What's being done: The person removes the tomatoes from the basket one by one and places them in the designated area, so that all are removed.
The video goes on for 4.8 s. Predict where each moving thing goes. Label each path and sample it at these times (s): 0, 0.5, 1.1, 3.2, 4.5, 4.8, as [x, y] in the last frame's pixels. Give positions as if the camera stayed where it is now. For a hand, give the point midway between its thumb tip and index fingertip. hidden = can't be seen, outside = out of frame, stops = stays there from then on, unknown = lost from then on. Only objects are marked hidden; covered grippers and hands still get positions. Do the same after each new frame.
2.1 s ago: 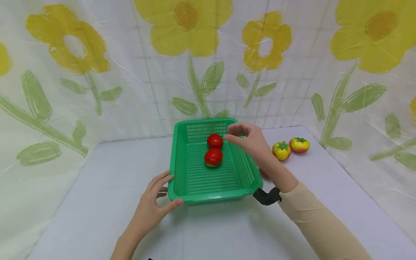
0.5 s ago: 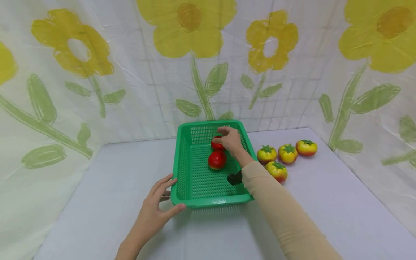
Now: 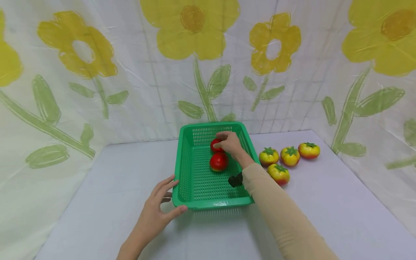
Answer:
red and yellow tomato: [217, 146] [217, 145] [215, 147] [212, 143] [244, 133] [258, 141]
right hand: [213, 140] [213, 142] [212, 144] [208, 140] [240, 129] [254, 137]

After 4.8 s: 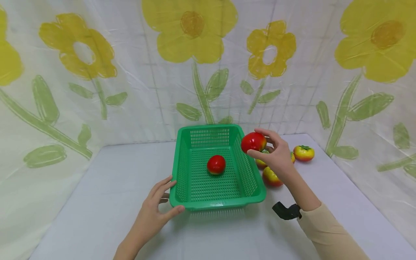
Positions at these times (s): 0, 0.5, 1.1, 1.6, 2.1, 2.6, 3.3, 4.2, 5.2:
red and yellow tomato: [254, 143] [284, 155] [293, 163] [293, 165] [296, 166] [297, 166] [297, 166] [299, 170] [298, 176]
right hand: [251, 139] [281, 150] [290, 157] [291, 160] [293, 161] [294, 161] [295, 161] [295, 165] [294, 171]

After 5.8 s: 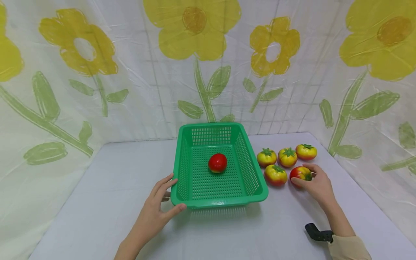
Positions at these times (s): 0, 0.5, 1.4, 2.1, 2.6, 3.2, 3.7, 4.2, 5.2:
right hand: [295, 171] [295, 170] [295, 169] [295, 169] [296, 168] [297, 166] [302, 161] [270, 152] [209, 133]

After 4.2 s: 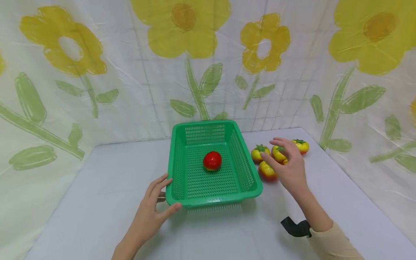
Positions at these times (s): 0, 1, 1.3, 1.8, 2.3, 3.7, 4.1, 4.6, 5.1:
red and yellow tomato: [212, 161] [212, 161] [212, 161] [212, 161] [212, 161] [205, 161] stops
right hand: [264, 148] [202, 131] [202, 137] [205, 139] [203, 147] [201, 156] stops

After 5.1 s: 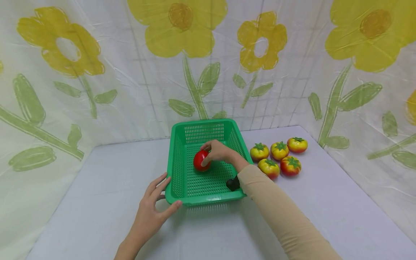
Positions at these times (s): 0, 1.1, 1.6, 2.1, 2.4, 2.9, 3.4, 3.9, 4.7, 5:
red and yellow tomato: [202, 160] [207, 139] [245, 138] [261, 151] [271, 154] [291, 156] [298, 157] [305, 156] [316, 160] [318, 161]
right hand: [198, 157] [203, 136] [242, 135] [259, 147] [270, 149] [290, 152] [298, 154] [305, 153] [313, 155] [314, 157]

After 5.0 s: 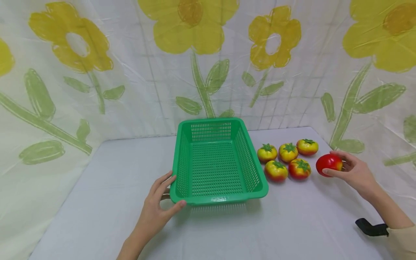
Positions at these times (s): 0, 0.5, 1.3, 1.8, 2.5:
red and yellow tomato: [329, 165] [331, 169] [323, 172] [322, 170] [319, 167]
right hand: [325, 161] [323, 167] stops

